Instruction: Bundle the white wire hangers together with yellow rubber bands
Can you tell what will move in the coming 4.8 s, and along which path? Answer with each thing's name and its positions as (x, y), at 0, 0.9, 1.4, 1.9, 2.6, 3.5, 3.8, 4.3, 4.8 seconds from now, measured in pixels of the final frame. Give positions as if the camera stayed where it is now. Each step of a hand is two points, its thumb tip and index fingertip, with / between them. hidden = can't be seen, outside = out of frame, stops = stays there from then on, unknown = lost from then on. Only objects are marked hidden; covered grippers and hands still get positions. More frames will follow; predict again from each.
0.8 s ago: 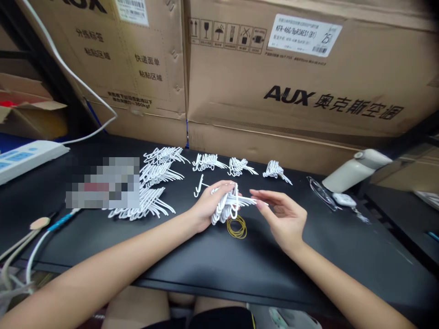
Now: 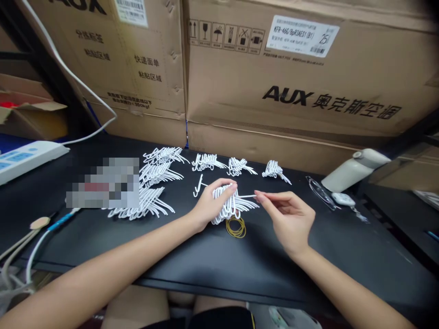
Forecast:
left hand: (237, 186)/(237, 186) (238, 187)/(239, 187) (240, 187)/(239, 186) (239, 188)/(237, 190) (240, 189)/(239, 193) (245, 196)/(241, 196) (244, 193)/(238, 195) (240, 194)/(237, 193) (240, 194)/(238, 195)
right hand: (259, 198)/(263, 197) (265, 197)/(268, 193) (259, 204)/(259, 205) (248, 218)/(247, 207) (241, 214)/(236, 209) (241, 213)/(245, 231) (241, 212)/(239, 224) (241, 212)/(234, 215) (238, 211)/(236, 219)

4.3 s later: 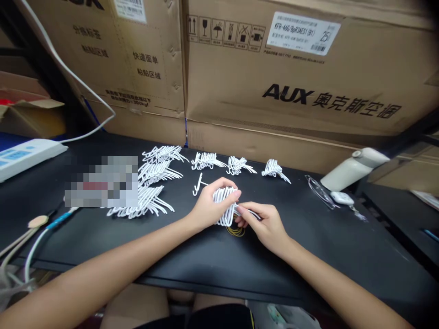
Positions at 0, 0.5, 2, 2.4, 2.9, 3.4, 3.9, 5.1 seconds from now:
bunch of white wire hangers: (227, 207) (227, 207) (214, 193) (215, 194) (218, 197) (223, 201) stops
white wire hanger: (201, 184) (201, 184) (250, 183) (246, 188) (240, 194) (236, 197) stops
left hand: (240, 193)/(236, 192) (239, 193)/(237, 194) (223, 174)/(221, 178) (223, 174)/(221, 179) (232, 180)/(227, 184) (232, 183)/(231, 186) stops
right hand: (240, 211)/(234, 214) (238, 210)/(235, 218) (263, 192)/(262, 191) (258, 195)/(258, 196) (254, 201)/(252, 201) (251, 203)/(248, 206) (250, 202)/(249, 206) (248, 197)/(246, 198)

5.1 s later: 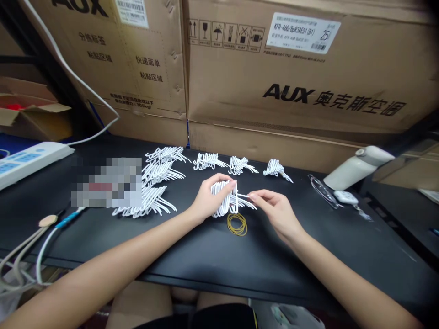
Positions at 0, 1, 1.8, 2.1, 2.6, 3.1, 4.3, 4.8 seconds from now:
bunch of white wire hangers: (226, 200) (228, 205) (231, 214) (233, 213) (224, 199) (226, 203) (234, 210) (232, 212)
left hand: (236, 183)/(234, 185) (241, 191)/(238, 190) (247, 203)/(245, 204) (250, 210)/(245, 204) (236, 182)/(233, 185) (241, 188)/(237, 191) (246, 197)/(250, 195) (242, 191)/(245, 201)
right hand: (250, 196)/(247, 198) (242, 207)/(241, 218) (239, 218)/(244, 232) (239, 218)/(245, 233) (237, 217)/(238, 198) (238, 214)/(235, 205) (244, 216)/(250, 225) (243, 218)/(248, 225)

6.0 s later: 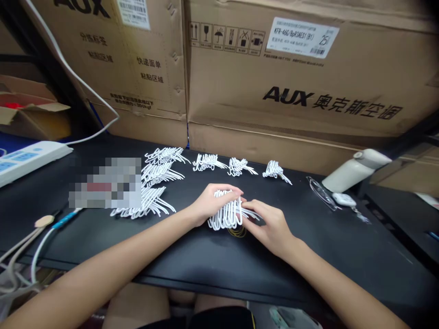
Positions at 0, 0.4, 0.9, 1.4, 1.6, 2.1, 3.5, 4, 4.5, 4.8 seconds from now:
bunch of white wire hangers: (228, 210) (227, 210) (226, 210) (226, 210) (226, 210) (227, 209) (220, 192) stops
yellow rubber band: hidden hidden hidden hidden hidden hidden hidden (237, 223) (239, 223) (251, 197)
left hand: (242, 193)/(244, 195) (246, 200)/(243, 198) (246, 205)/(243, 198) (247, 206)/(243, 197) (247, 205)/(243, 197) (247, 204)/(243, 196) (230, 176)/(227, 175) stops
right hand: (242, 216)/(239, 211) (244, 218)/(236, 215) (243, 218)/(236, 216) (243, 218)/(238, 216) (243, 217)/(237, 214) (243, 217)/(237, 212) (246, 204)/(247, 207) (241, 221)/(241, 224) (242, 218)/(244, 222) (255, 195)/(258, 197)

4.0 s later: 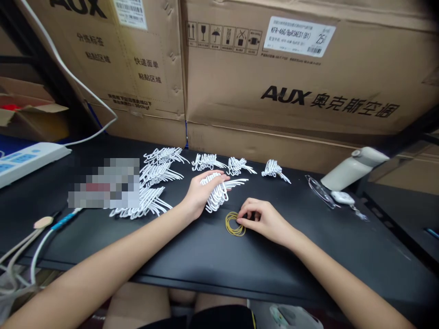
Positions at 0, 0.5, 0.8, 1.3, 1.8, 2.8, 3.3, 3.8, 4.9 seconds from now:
bunch of white wire hangers: (218, 192) (218, 193) (218, 193) (219, 195) (228, 205) (219, 191) (220, 195) (220, 198) (229, 219)
yellow rubber band: (235, 222) (237, 222) (250, 196) (260, 188) (250, 191) (230, 198) (232, 197) (227, 204) (246, 206)
left hand: (228, 176)/(225, 174) (228, 176)/(225, 175) (228, 176)/(224, 173) (232, 181)/(229, 177) (243, 192)/(240, 186) (225, 173)/(222, 171) (227, 177)/(225, 176) (227, 179)/(226, 179) (248, 211)/(247, 205)
right hand: (239, 220)/(239, 223) (240, 217)/(243, 221) (253, 194)/(257, 196) (261, 188)/(264, 184) (237, 209)/(236, 200) (237, 206)/(234, 207) (234, 206)/(232, 205) (235, 226)/(223, 227) (250, 198)/(251, 201)

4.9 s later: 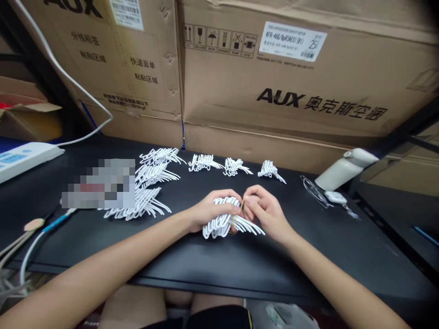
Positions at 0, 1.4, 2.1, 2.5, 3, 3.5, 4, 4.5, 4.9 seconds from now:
bunch of white wire hangers: (225, 219) (231, 208) (231, 205) (228, 205) (225, 198) (234, 195) stops
left hand: (244, 211)/(243, 205) (240, 223)/(233, 197) (244, 228)/(232, 202) (233, 216)/(225, 199) (240, 202)/(231, 195) (233, 201)/(241, 188) (241, 203)/(246, 190) (241, 209)/(245, 190) (240, 208)/(241, 187)
right hand: (246, 198)/(246, 201) (232, 216)/(232, 192) (224, 211)/(218, 204) (223, 211)/(216, 204) (239, 207)/(237, 198) (245, 198)/(245, 190) (242, 203)/(239, 198) stops

